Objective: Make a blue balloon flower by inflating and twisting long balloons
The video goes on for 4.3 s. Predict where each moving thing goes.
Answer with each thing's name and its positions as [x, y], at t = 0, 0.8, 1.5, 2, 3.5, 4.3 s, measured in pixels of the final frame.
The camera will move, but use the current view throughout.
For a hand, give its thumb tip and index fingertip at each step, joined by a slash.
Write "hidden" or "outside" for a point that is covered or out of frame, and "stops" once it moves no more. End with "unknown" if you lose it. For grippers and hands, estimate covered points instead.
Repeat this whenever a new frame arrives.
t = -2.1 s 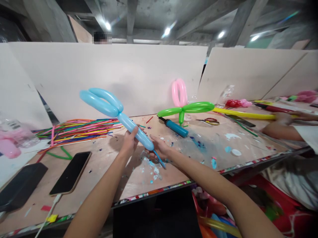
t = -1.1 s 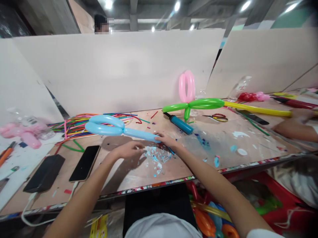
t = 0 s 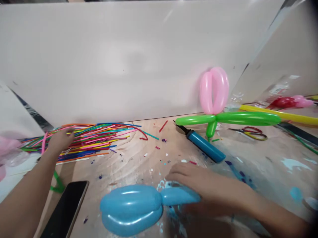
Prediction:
teal and black hand pump: [202, 143] [202, 143] [202, 143] hidden [186, 226] outside
pink and green balloon flower: [215, 109] [215, 109] [215, 109] [215, 109] [215, 109] [211, 133]
long dark blue balloon: hidden [130, 125] [132, 131] [134, 139] [152, 136] [166, 150]
left hand: [75, 134]/[75, 132] [119, 124]/[118, 125] [142, 125]/[142, 126] [140, 142]/[139, 140] [157, 137]/[152, 129] [180, 158]/[170, 145]

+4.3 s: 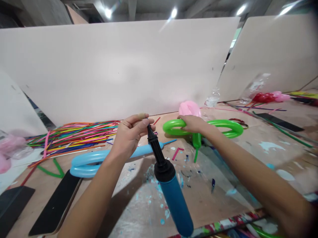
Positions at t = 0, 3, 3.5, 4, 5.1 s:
teal and black hand pump: [170, 187] [153, 160] [154, 161] [153, 161] [159, 158]
long dark blue balloon: [149, 126] [137, 113] [138, 113] [141, 121] [156, 116]
left hand: [151, 120]/[148, 116] [139, 115]/[135, 109] [139, 115]/[135, 109] [145, 118]/[137, 115] [155, 123]/[152, 117]

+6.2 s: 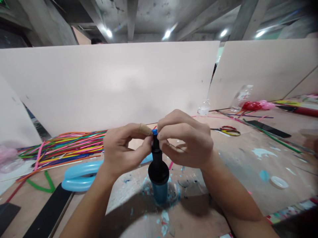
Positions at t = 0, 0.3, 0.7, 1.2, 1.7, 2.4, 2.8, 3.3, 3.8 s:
teal and black hand pump: [159, 175] [153, 162] [150, 167] [152, 176] [151, 171] [131, 154] [131, 178] [134, 161] [142, 176]
long dark blue balloon: [155, 132] [151, 128] [148, 132] [148, 133] [145, 127] [110, 126] [99, 126] [100, 123] [112, 123]
left hand: [151, 138]/[153, 135] [145, 133]/[149, 131] [142, 134]/[146, 137] [143, 140]/[146, 142] [145, 126]/[146, 130] [100, 120]/[103, 123] [103, 124]/[101, 128] [109, 119]/[111, 122] [119, 124]/[121, 126]
right hand: [161, 137]/[159, 143] [159, 133]/[158, 138] [156, 137]/[157, 144] [158, 140]/[161, 154] [153, 134]/[154, 143] [130, 155]/[130, 161] [132, 168]/[125, 184] [132, 149]/[126, 161] [138, 151]/[128, 176]

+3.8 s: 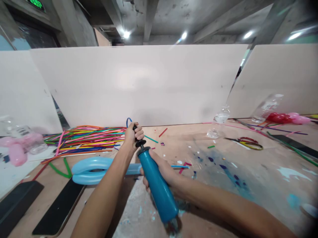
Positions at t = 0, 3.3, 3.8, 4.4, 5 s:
teal and black hand pump: [154, 177] [153, 183] [149, 184] [150, 181] [159, 179]
long dark blue balloon: [128, 121] [98, 118] [97, 114] [97, 111] [97, 111]
left hand: [134, 123]/[136, 125] [139, 128]/[138, 131] [138, 129]/[138, 133] [136, 128]/[138, 132] [135, 127]/[138, 131]
right hand: [151, 152]/[141, 175] [150, 156]/[138, 176] [145, 153]/[140, 165] [142, 152]/[139, 157] [145, 150]/[142, 151]

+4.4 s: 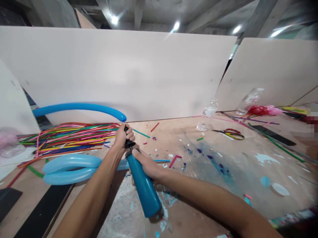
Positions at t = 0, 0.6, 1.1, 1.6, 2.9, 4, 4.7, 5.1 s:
teal and black hand pump: [141, 177] [150, 174] [176, 145] [178, 150] stops
long dark blue balloon: [79, 106] [79, 106] [89, 104] [104, 82] [140, 114] [161, 52] [220, 97] [232, 159]
left hand: [126, 123]/[128, 127] [125, 123]/[128, 127] [147, 130]/[145, 142] [164, 153]/[157, 163] [51, 133]/[51, 135] [114, 129]/[114, 139] [141, 145]/[135, 153] [138, 142]/[132, 153]
right hand: [132, 148]/[130, 153] [134, 147]/[133, 147] [164, 137]/[167, 132] [165, 122]/[157, 119] [221, 101]/[216, 102] unknown

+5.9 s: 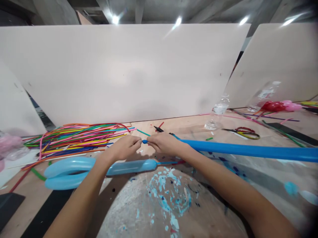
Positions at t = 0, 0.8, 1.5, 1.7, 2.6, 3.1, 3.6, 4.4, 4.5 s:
long dark blue balloon: [236, 150] [240, 152] [250, 164] [248, 166] [239, 104] [225, 85] [87, 48] [78, 51] [86, 43]
left hand: [141, 142]/[134, 150] [145, 148]/[144, 154] [149, 132]/[152, 130] [150, 135]/[151, 141] [144, 135]/[141, 135] [147, 135]/[145, 134] [149, 134]/[150, 134] [152, 147]/[159, 134] [153, 148]/[160, 133]
right hand: [149, 144]/[151, 146] [152, 147]/[150, 146] [152, 138]/[151, 141] [152, 139]/[150, 140] [147, 140]/[147, 141] [147, 136]/[147, 136] [152, 132]/[151, 135] [148, 132]/[148, 132] [148, 131]/[149, 132]

